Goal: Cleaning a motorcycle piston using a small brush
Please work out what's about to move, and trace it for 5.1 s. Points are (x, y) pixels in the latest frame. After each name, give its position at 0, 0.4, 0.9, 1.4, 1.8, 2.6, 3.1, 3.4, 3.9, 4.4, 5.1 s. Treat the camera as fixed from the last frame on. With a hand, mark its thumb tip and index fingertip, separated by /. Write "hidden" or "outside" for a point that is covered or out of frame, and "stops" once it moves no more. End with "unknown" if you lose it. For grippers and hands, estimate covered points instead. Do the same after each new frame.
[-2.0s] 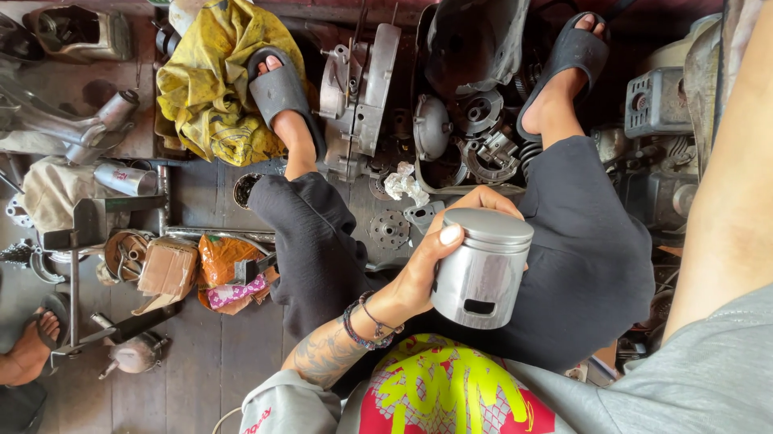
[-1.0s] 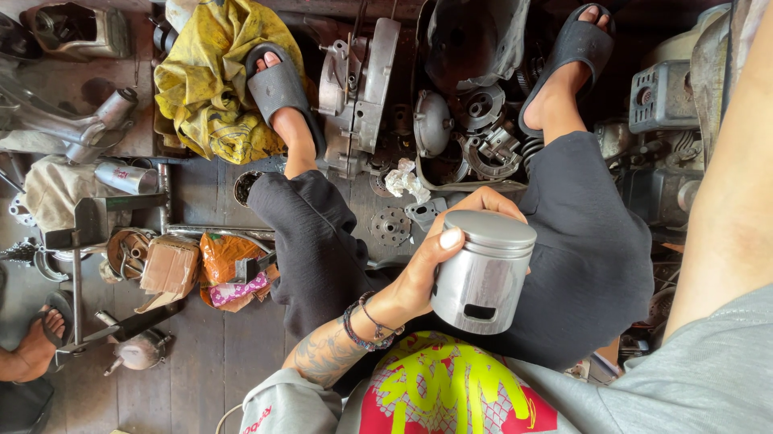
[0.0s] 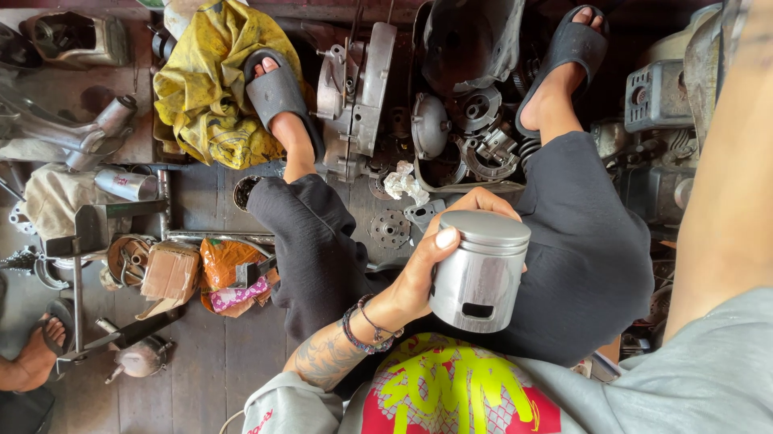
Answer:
small red-handled brush: hidden (563, 289) (556, 246) (528, 293) (533, 286) (546, 270) (549, 262) (553, 259) (537, 274) (541, 268) (552, 249)
left hand: (455, 229)/(516, 221) (467, 230)/(520, 226) (454, 233)/(506, 224) (454, 246)/(506, 232) (450, 249)/(503, 233) (444, 245)/(501, 231) stops

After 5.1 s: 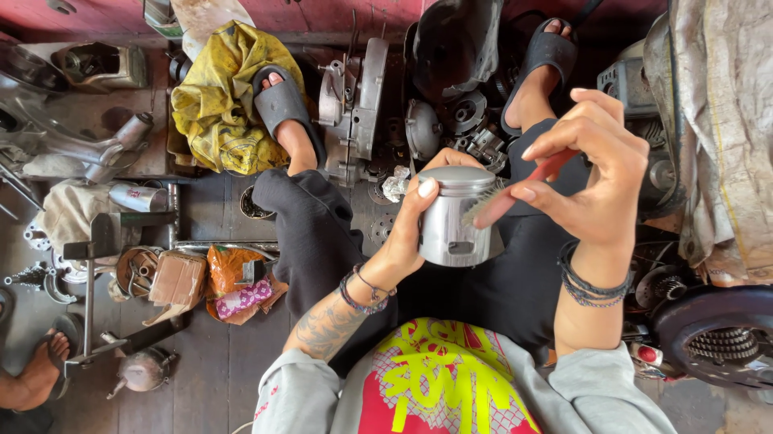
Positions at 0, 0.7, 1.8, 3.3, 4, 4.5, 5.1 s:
silver motorcycle piston: (457, 216) (501, 337) (463, 336) stops
small red-handled brush: (529, 184) (567, 338) (496, 363) (534, 319) (527, 326) (523, 344) (524, 337)
left hand: (432, 185)/(480, 176) (483, 310)/(531, 297) (446, 327)/(492, 300) (440, 306)/(489, 289) (438, 307)/(485, 291) (440, 320)/(481, 298) (451, 314)/(489, 299)
right hand: (504, 181)/(530, 156) (553, 345)/(562, 304) (480, 366)/(506, 332) (544, 321)/(536, 310) (531, 329)/(525, 321) (529, 344)/(520, 338) (530, 338)/(523, 334)

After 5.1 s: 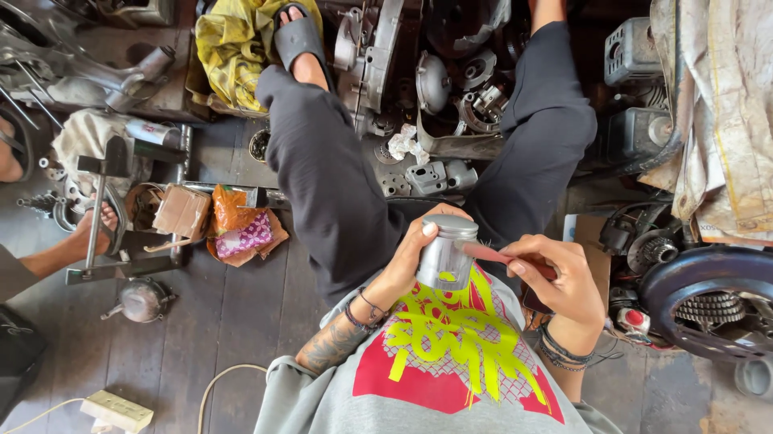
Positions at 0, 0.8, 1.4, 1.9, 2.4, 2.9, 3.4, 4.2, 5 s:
small red-handled brush: (505, 260) (505, 256) (506, 255) (509, 256) (511, 255) (504, 260) (506, 263) (505, 266) (500, 279)
left hand: (434, 225)/(474, 223) (441, 219)/(476, 222) (446, 219)/(477, 224) stops
right hand: (511, 261)/(504, 258) (511, 258)/(503, 253) (512, 258)/(504, 253) (514, 258)/(506, 253) (514, 257)/(506, 252) (509, 260)/(501, 256) (509, 263)/(500, 259) (506, 264)/(496, 260) (509, 275)/(496, 278)

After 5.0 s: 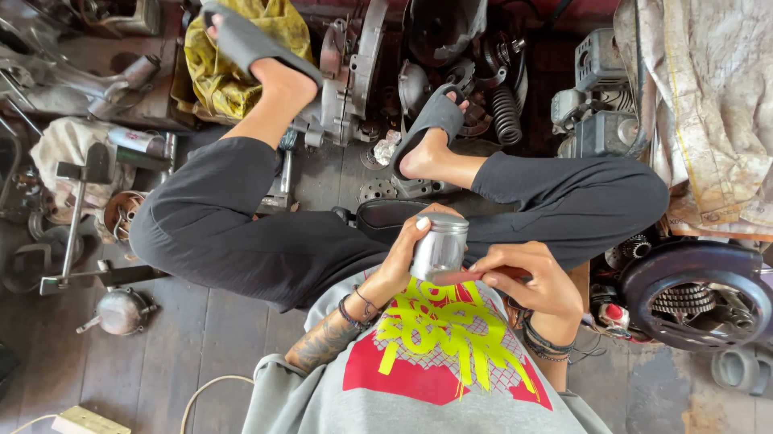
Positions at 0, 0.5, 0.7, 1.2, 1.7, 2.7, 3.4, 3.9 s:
silver motorcycle piston: (440, 247) (439, 249) (435, 247) (402, 243) (300, 278) (336, 233) (398, 212) (397, 209)
small red-handled brush: (477, 275) (482, 261) (482, 257) (454, 267) (377, 244) (373, 220) (400, 203) (400, 215)
left hand: (426, 221)/(464, 225) (425, 220)/(457, 224) (423, 220)/(455, 223) (379, 223)/(420, 214) (258, 280)/(303, 232) (339, 251)/(310, 214) outside (117, 428)/outside
right hand: (485, 270)/(473, 274) (487, 258)/(476, 258) (484, 257)/(474, 258) (456, 270)/(450, 267) (387, 247)/(379, 236) (365, 282)/(374, 230) (426, 213)/(392, 208) (422, 210)/(385, 206)

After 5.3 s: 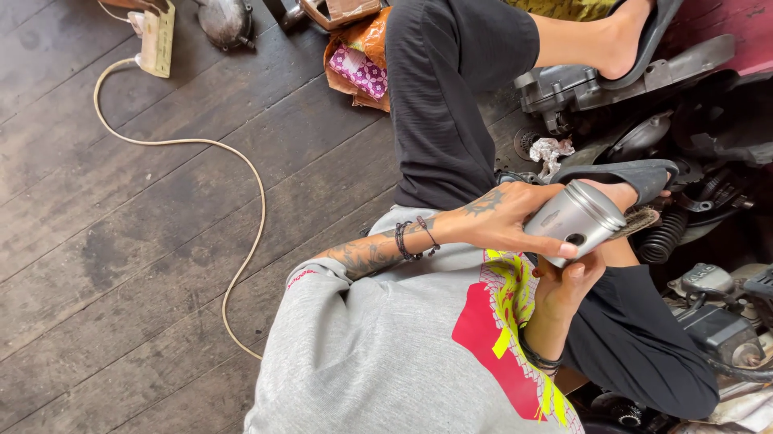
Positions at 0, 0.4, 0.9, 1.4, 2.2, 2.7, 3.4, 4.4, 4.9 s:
silver motorcycle piston: (574, 223) (576, 226) (633, 281) (657, 308) (665, 321) (625, 297) (618, 305) (690, 313) (686, 339)
small red-handled brush: (604, 239) (617, 286) (623, 339) (685, 375) (697, 374) (669, 354) (649, 353) (724, 398) (714, 405)
left hand: (570, 253)/(557, 220) (570, 254)/(573, 218) (614, 300)/(676, 253) (633, 326)/(706, 278) (647, 331)/(703, 295) (621, 290)/(664, 268) (612, 302)/(655, 284) (640, 343)/(754, 277) (645, 361)/(743, 310)
right hand: (583, 269)/(579, 231) (631, 300)/(600, 262) (619, 345)/(622, 337) (701, 381)/(685, 358) (697, 377)/(695, 370) (675, 355)/(673, 348) (657, 358)/(647, 343) (707, 417)/(748, 411) outside

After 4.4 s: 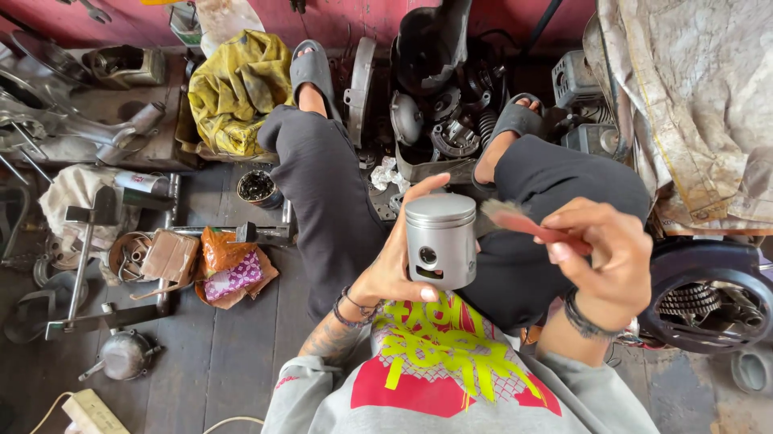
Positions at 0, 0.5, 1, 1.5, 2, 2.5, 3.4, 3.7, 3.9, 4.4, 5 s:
silver motorcycle piston: (441, 241) (464, 250) (450, 233) (430, 222) (439, 229) (445, 239) (450, 243) (447, 243) (448, 243) (470, 229) (455, 231)
small red-handled brush: (541, 231) (539, 245) (523, 173) (537, 196) (539, 205) (530, 252) (542, 241) (549, 184) (529, 192) (560, 212) (546, 204)
left hand: (439, 296)/(443, 178) (459, 295)/(468, 194) (447, 279)/(452, 177) (432, 288)/(427, 155) (444, 287)/(442, 174) (447, 298)/(451, 186) (456, 308)/(453, 183) (455, 306)/(445, 181) (458, 306)/(448, 182) (478, 287)/(469, 172) (453, 289)/(462, 177)
right hand: (554, 250)/(554, 225) (567, 253)/(583, 232) (592, 226)/(584, 213) (622, 186)/(590, 181) (607, 191)/(580, 195) (594, 237)/(574, 240) (603, 229)/(583, 230) (632, 148)/(595, 166) (608, 152)/(571, 173) (625, 207)/(601, 190) (613, 184)/(592, 185)

